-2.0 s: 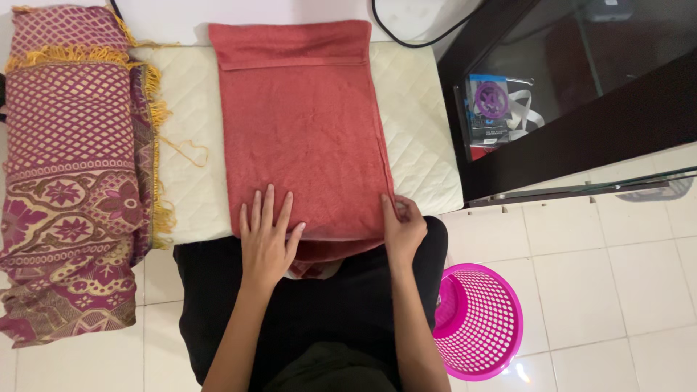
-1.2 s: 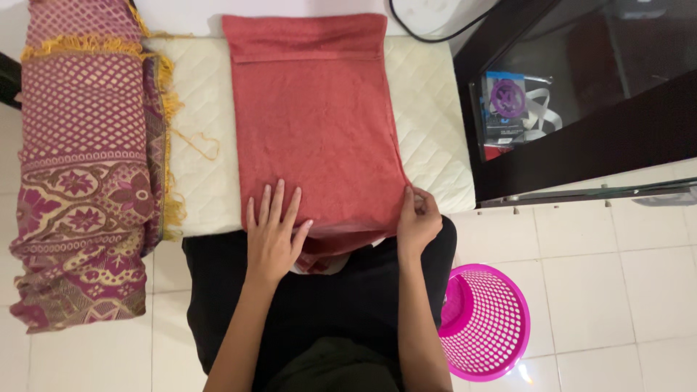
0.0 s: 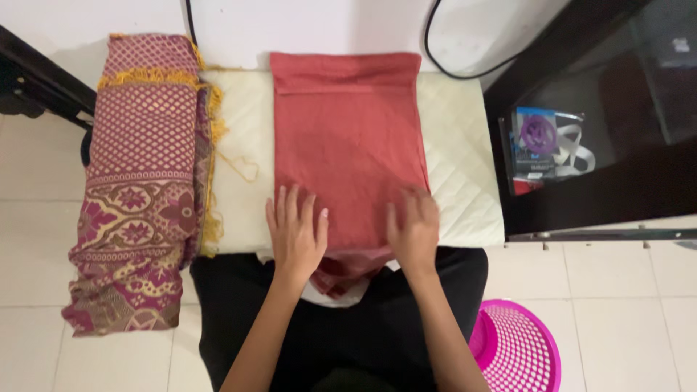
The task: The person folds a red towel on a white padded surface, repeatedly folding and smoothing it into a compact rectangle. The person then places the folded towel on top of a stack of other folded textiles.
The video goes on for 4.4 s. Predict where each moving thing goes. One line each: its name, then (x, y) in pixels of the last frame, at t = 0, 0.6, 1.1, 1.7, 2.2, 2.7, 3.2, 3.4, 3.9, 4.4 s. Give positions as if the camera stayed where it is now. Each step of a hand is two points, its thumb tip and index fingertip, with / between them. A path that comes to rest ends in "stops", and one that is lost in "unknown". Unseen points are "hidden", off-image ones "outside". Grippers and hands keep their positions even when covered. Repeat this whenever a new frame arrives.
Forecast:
left hand: (325, 212)/(311, 196) (292, 82)/(267, 68) (297, 100)/(279, 73) (292, 99)/(288, 87) (288, 97)/(287, 76) (279, 125)/(289, 118) (277, 119)/(292, 115) (284, 106)/(279, 90) (290, 110)/(283, 95) (290, 97)/(281, 83)
right hand: (394, 207)/(403, 191) (411, 81)/(432, 68) (415, 98)/(428, 85) (420, 95)/(419, 84) (427, 101)/(422, 92) (431, 123)/(425, 122) (439, 123)/(418, 115) (440, 96)/(440, 93) (423, 112)/(425, 111) (423, 98)/(438, 84)

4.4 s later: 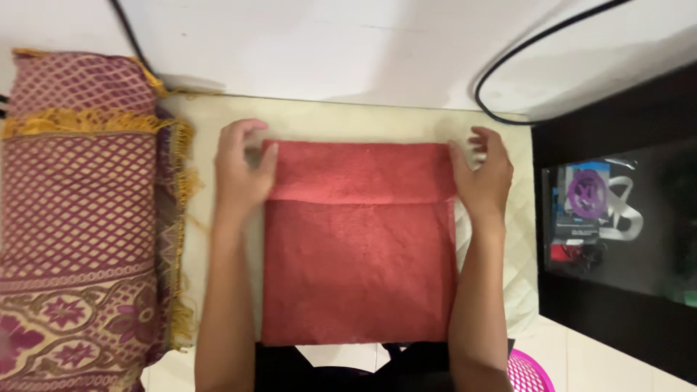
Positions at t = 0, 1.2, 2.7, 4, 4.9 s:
red towel: (359, 242) (363, 242) (350, 242) (361, 234) (358, 270)
left hand: (275, 143)/(263, 124) (334, 162)/(320, 125) (303, 184)/(297, 146) (283, 185)/(284, 151) (268, 224)/(271, 214)
right hand: (450, 145)/(471, 127) (399, 172)/(406, 140) (385, 177)/(395, 140) (447, 178)/(444, 161) (454, 251)/(438, 238)

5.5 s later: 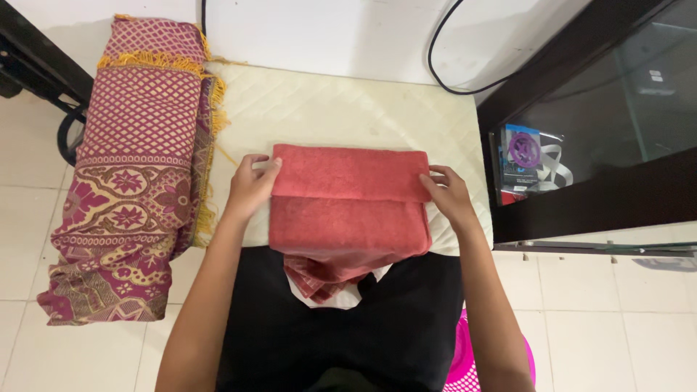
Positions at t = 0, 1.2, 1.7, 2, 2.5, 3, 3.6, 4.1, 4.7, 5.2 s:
left hand: (276, 162)/(266, 159) (285, 144)/(266, 140) (302, 144)/(295, 132) (345, 156)/(344, 130) (322, 160)/(308, 131) (345, 154)/(341, 131) (318, 164)/(305, 135) (347, 172)/(349, 141) (317, 183)/(294, 145) (302, 182)/(278, 143)
right hand: (422, 177)/(429, 169) (424, 152)/(427, 148) (400, 153)/(410, 140) (347, 155)/(352, 135) (391, 159)/(406, 135) (351, 162)/(353, 140) (398, 163)/(411, 140) (355, 170)/(355, 147) (381, 174)/(398, 147) (402, 185)/(410, 148)

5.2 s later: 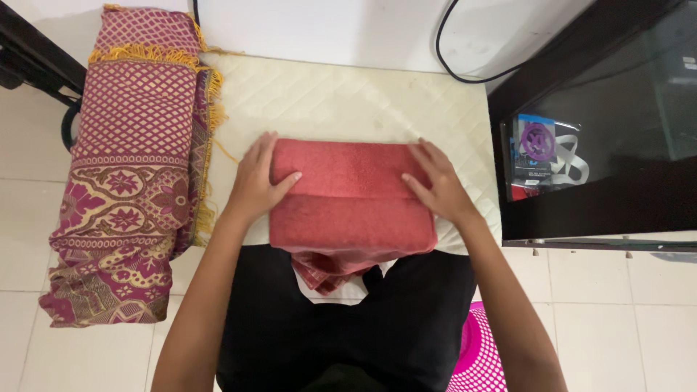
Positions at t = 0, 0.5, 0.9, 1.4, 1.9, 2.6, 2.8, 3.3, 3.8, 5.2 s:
red towel: (351, 201) (355, 198) (355, 202) (357, 202) (359, 214) (393, 218) (384, 163) (359, 123) (353, 155) (348, 164)
left hand: (300, 177)/(275, 134) (303, 181)/(295, 121) (296, 183)/(275, 146) (289, 190)/(286, 171) (284, 199)/(274, 174) (254, 276)/(208, 222) (244, 152)/(216, 102) (252, 103)/(235, 62) (287, 99)/(278, 78) (333, 110)/(326, 69)
right hand: (406, 181)/(415, 142) (410, 174)/(413, 142) (420, 177)/(426, 161) (425, 185)/(425, 154) (439, 206)/(437, 185) (621, 202)/(637, 149) (543, 132)/(553, 96) (480, 91)/(482, 58) (422, 94)/(422, 80) (370, 108)/(381, 70)

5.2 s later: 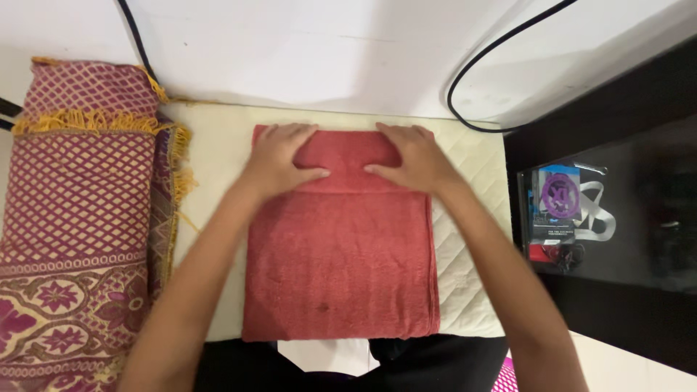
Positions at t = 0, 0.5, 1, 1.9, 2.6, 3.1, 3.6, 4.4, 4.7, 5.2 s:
red towel: (342, 234) (341, 228) (342, 256) (339, 268) (344, 276) (340, 258) (350, 253) (345, 260) stops
left hand: (324, 173)/(315, 124) (281, 168)/(276, 128) (270, 191)/(275, 160) (241, 256)/(269, 223) (304, 246)/(306, 212) (326, 210)/(312, 179) (297, 212)/(278, 178) (305, 226)/(296, 191) (290, 228)/(275, 193) (339, 227)/(338, 196)
right hand: (367, 170)/(378, 122) (410, 176)/(417, 141) (431, 201)/(432, 184) (423, 252)/(410, 209) (406, 248)/(403, 222) (348, 219)/(362, 187) (426, 203)/(450, 180) (392, 219)/(406, 187) (421, 226)/(454, 201) (353, 223)/(360, 191)

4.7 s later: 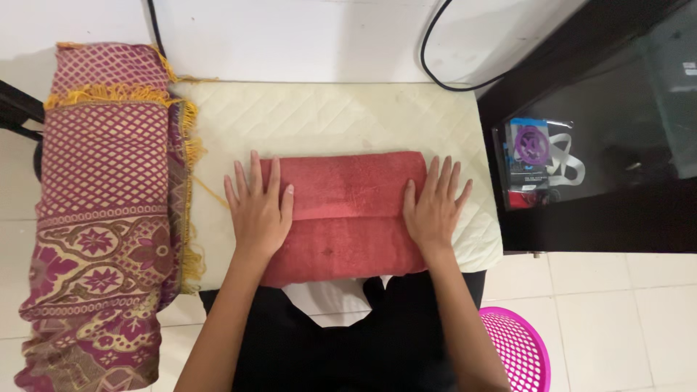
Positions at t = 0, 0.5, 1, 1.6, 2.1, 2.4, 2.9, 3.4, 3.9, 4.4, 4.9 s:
left hand: (292, 188)/(277, 157) (336, 185)/(333, 157) (289, 191)/(278, 158) (347, 181)/(338, 152) (310, 193)/(293, 163) (284, 193)/(242, 174) (283, 202)/(255, 196) (282, 240)/(259, 237) (283, 278)/(263, 275) (286, 279)/(264, 277) (283, 282)/(268, 280)
right hand: (412, 182)/(440, 158) (349, 182)/(354, 152) (394, 178)/(413, 148) (353, 184)/(350, 156) (397, 185)/(408, 157) (414, 188)/(439, 164) (413, 196)/(426, 193) (410, 229)/(430, 238) (429, 264)/(441, 254) (414, 276)/(417, 272) (426, 270)/(422, 267)

